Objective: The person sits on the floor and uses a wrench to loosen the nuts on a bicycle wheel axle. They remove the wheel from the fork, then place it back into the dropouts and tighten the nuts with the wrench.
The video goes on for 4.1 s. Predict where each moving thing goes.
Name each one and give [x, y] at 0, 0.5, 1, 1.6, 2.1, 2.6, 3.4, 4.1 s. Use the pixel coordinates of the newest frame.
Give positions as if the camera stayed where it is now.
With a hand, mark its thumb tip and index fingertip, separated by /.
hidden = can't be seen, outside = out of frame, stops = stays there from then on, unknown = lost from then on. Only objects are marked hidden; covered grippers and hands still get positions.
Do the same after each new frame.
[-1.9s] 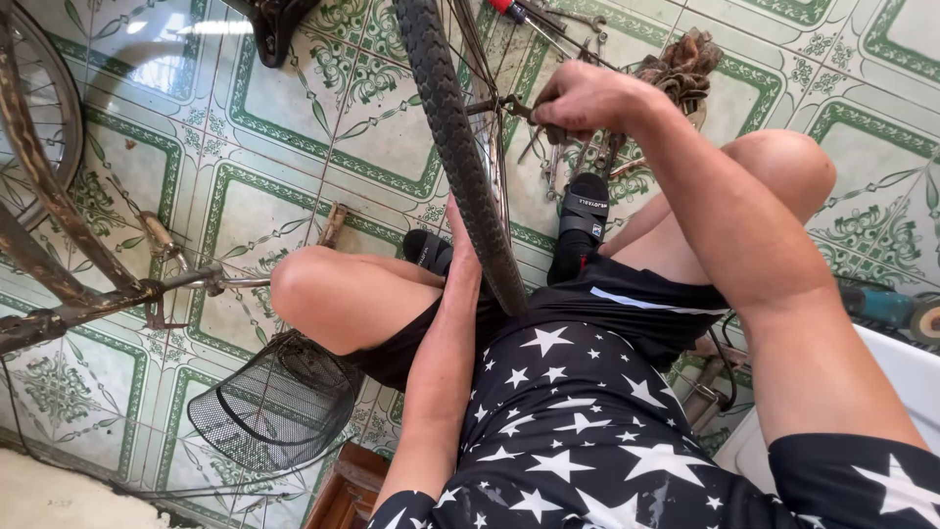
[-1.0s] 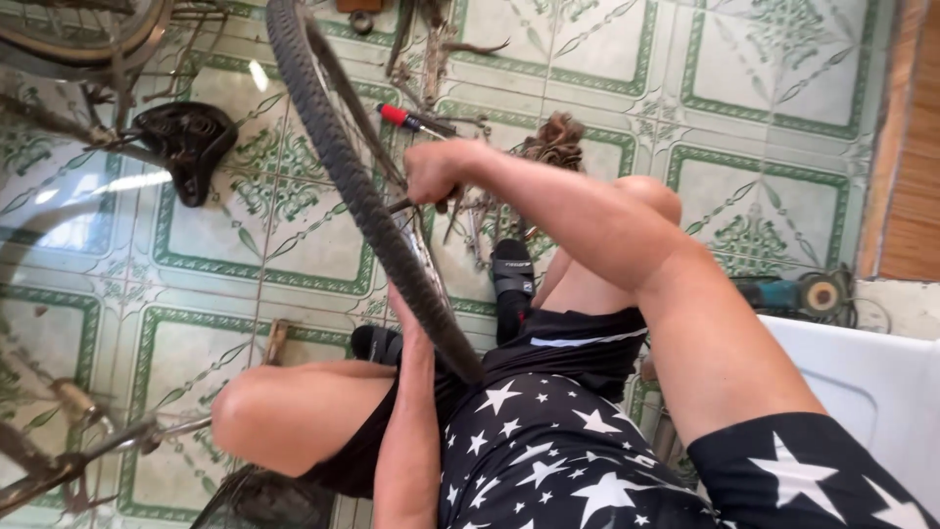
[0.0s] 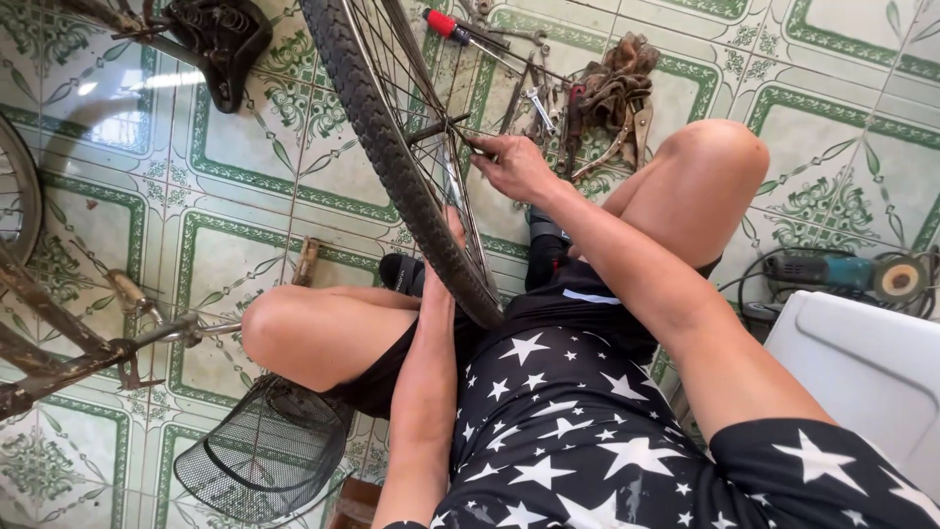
small dark flat wrench: [473, 144] [465, 130] [468, 118] [488, 136] [478, 128] [463, 137] [459, 120] [490, 129]
left hand: [454, 211]/[454, 220] [449, 209]/[451, 222] [446, 209]/[450, 222] [424, 200]/[441, 209] [431, 201]/[444, 213] [454, 209]/[449, 221] [445, 214]/[446, 223] [431, 209]/[445, 215]
right hand: [474, 157]/[469, 136] [455, 135]/[447, 124] [459, 124]/[455, 110] [487, 133]/[495, 142] [475, 118]/[489, 128] [487, 158]/[492, 161] [455, 125]/[451, 103] [494, 141]/[499, 141]

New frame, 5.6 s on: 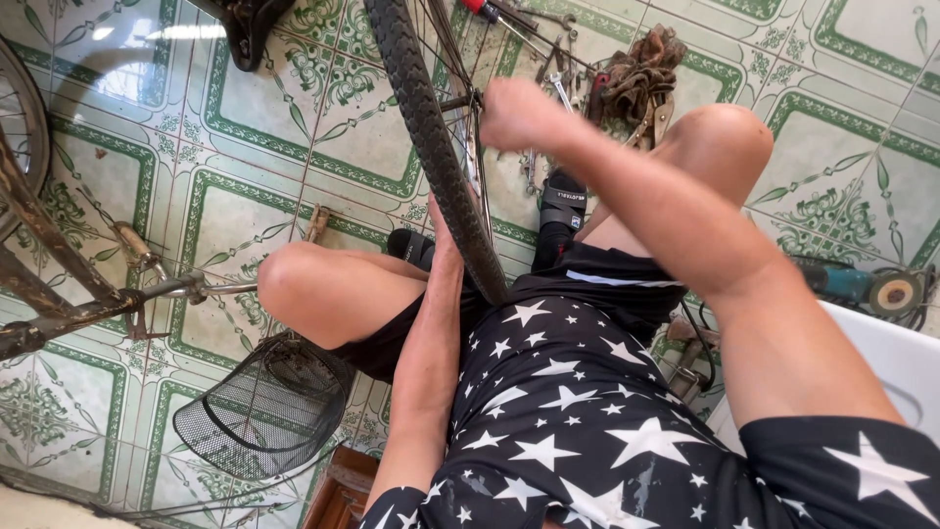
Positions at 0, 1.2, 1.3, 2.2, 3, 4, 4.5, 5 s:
bicycle wheel with black tire: [441, 112] [421, 108] [418, 110] [445, 114] [437, 110] [422, 114] [440, 116] [445, 119]
small dark flat wrench: [483, 106] [484, 87] [487, 87] [494, 119] [480, 122] [486, 92] [509, 130] [493, 121]
left hand: [455, 178]/[466, 177] [457, 186]/[450, 183] [457, 189]/[452, 188] [439, 171]/[451, 163] [443, 178]/[453, 184] [457, 189]/[461, 195] [431, 172]/[451, 171] [454, 178]/[449, 164]
right hand: [500, 126]/[509, 129] [486, 87]/[475, 70] [492, 86]/[484, 75] [485, 117]/[497, 127] [479, 134]/[481, 127] [484, 93]/[478, 73] [513, 141]/[514, 134] [490, 119]/[502, 130]

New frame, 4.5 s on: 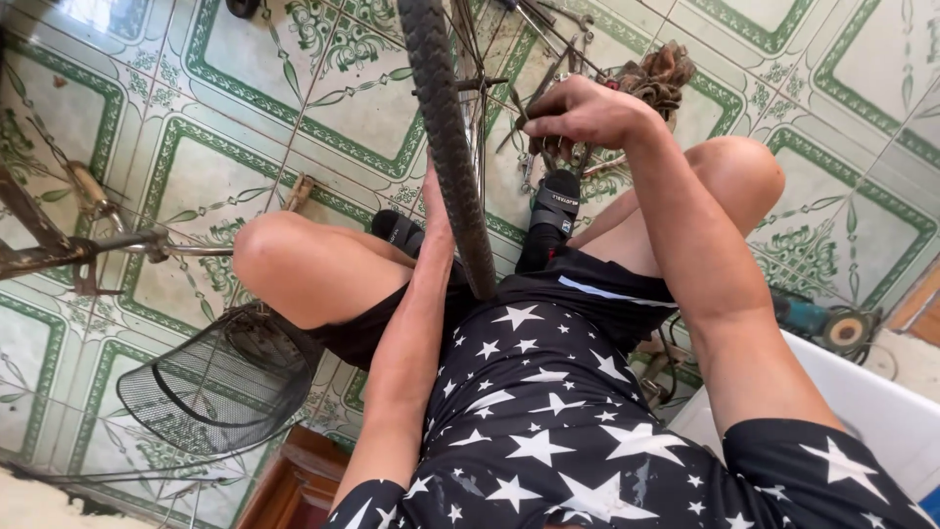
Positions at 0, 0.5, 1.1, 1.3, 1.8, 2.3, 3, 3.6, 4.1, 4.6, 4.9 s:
bicycle wheel with black tire: [452, 94] [458, 98] [454, 91] [452, 85] [440, 90] [439, 96] [461, 97] [462, 98] [447, 89] [427, 92] [421, 91]
small dark flat wrench: [526, 118] [511, 106] [501, 115] [499, 101] [503, 76] [528, 93] [521, 101] [508, 100] [504, 95] [491, 84] [491, 79]
left hand: [437, 152]/[457, 153] [460, 160]/[457, 146] [436, 147]/[459, 148] [448, 157]/[457, 165] [463, 177]/[461, 185] [460, 179]/[457, 191] [445, 153]/[462, 148] [453, 158]/[459, 145] [462, 169]/[467, 178] [457, 174]/[450, 149] [454, 172]/[443, 146]
right hand: [530, 129]/[530, 123] [508, 103]/[518, 116] [497, 106]/[501, 122] [495, 108]/[494, 92] [503, 84]/[498, 62] [529, 104]/[533, 105] [515, 93]/[528, 99] [512, 87]/[521, 102] [509, 116]/[514, 111] [490, 93]/[488, 73] [488, 87]/[483, 63]

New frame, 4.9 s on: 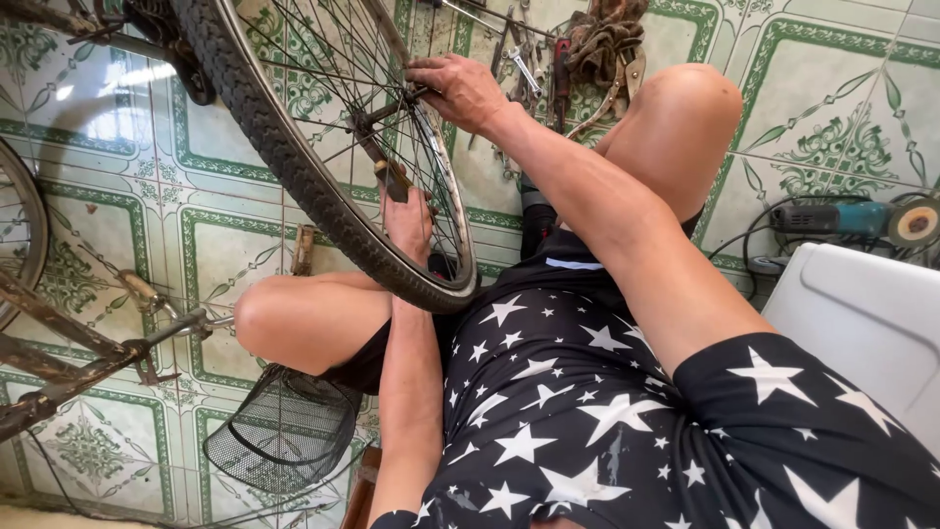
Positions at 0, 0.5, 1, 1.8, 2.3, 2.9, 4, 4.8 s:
bicycle wheel with black tire: [361, 121] [383, 116] [388, 120] [399, 118] [386, 109] [371, 116] [380, 117] [402, 110]
small dark flat wrench: [420, 90] [470, 116] [444, 110] [438, 102] [436, 108] [435, 104] [469, 111] [447, 96]
rusty locking pliers: [388, 170] hidden hidden hidden hidden [391, 165] [397, 165] [386, 149]
left hand: [416, 187]/[400, 165] [416, 184]/[419, 182] [392, 179]/[412, 175] [390, 175]/[419, 166] [406, 176]/[414, 165] [419, 186]/[404, 171] [417, 181]/[416, 174] [416, 171]/[404, 155]
right hand: [419, 98]/[408, 76] [460, 110]/[467, 107] [429, 102]/[453, 101] [427, 90]/[444, 93] [443, 95]/[451, 101] [432, 110]/[426, 96] [477, 124]/[475, 124] [441, 86]/[465, 81]

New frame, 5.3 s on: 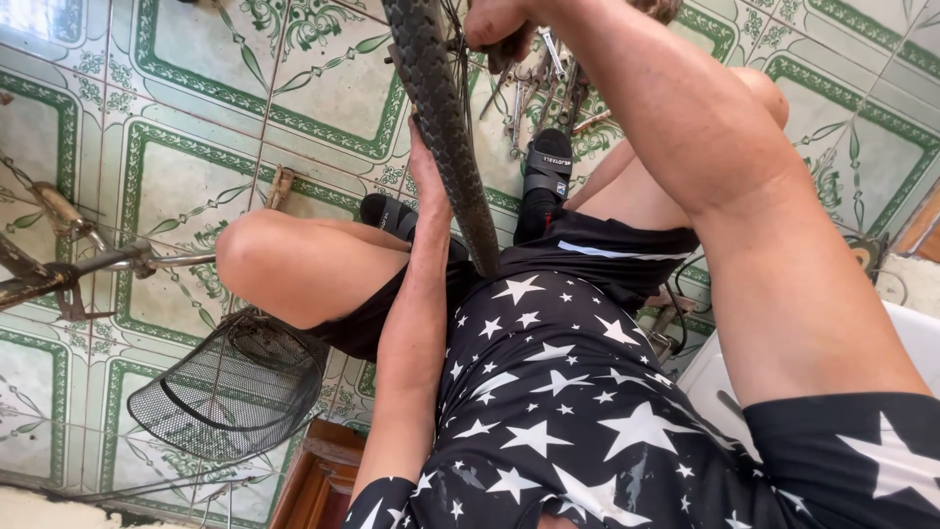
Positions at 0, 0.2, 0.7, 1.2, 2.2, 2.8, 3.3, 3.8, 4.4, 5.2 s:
bicycle wheel with black tire: [441, 62] [434, 62] [420, 65] [406, 60] [421, 68] [438, 73] [437, 73] [430, 63] [423, 60] [421, 62]
small dark flat wrench: [493, 53] [485, 71] [482, 71] [473, 52] [497, 71] [493, 50] [483, 93] [483, 75] [489, 75] [510, 89]
left hand: [424, 122]/[439, 111] [429, 128]/[440, 120] [444, 151]/[444, 139] [439, 144]/[427, 133] [402, 127]/[429, 122] [433, 141]/[416, 117] [412, 128]/[437, 124] [450, 148]/[441, 133] [434, 150]/[441, 161] [435, 145]/[442, 153]
right hand: [477, 33]/[488, 46] [491, 56]/[499, 63] [484, 86]/[482, 61] [471, 58]/[466, 37] [490, 63]/[499, 72] [480, 46]/[496, 55] [498, 78]/[503, 85] [485, 87]/[489, 87] [484, 79]/[481, 66] [518, 104]/[509, 101]

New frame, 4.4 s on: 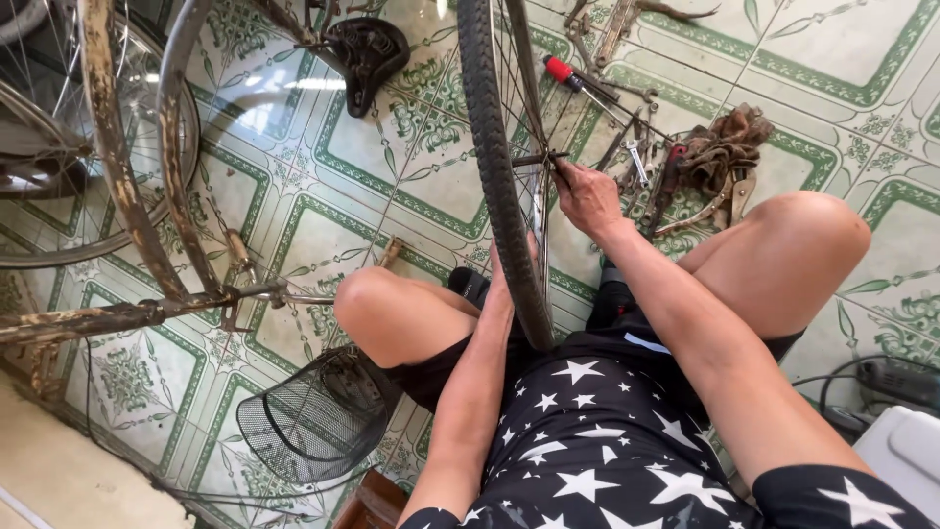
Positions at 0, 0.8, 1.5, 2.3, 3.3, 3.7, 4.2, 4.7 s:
bicycle wheel with black tire: [511, 159] [508, 160] [526, 165] [529, 163] [482, 155] [460, 154] stops
small dark flat wrench: [560, 172] [577, 183] [582, 160] [565, 167] [550, 171] [547, 162] stops
left hand: [511, 229]/[515, 238] [512, 223]/[516, 230] [513, 215]/[524, 207] [508, 214]/[531, 215] [514, 227]/[508, 210] stops
right hand: [555, 174]/[554, 165] [582, 195]/[576, 193] [571, 158]/[590, 157] [576, 187]/[587, 184] [551, 181]/[550, 169] [551, 172]/[548, 157] [555, 169]/[549, 154] [554, 164]/[550, 147]

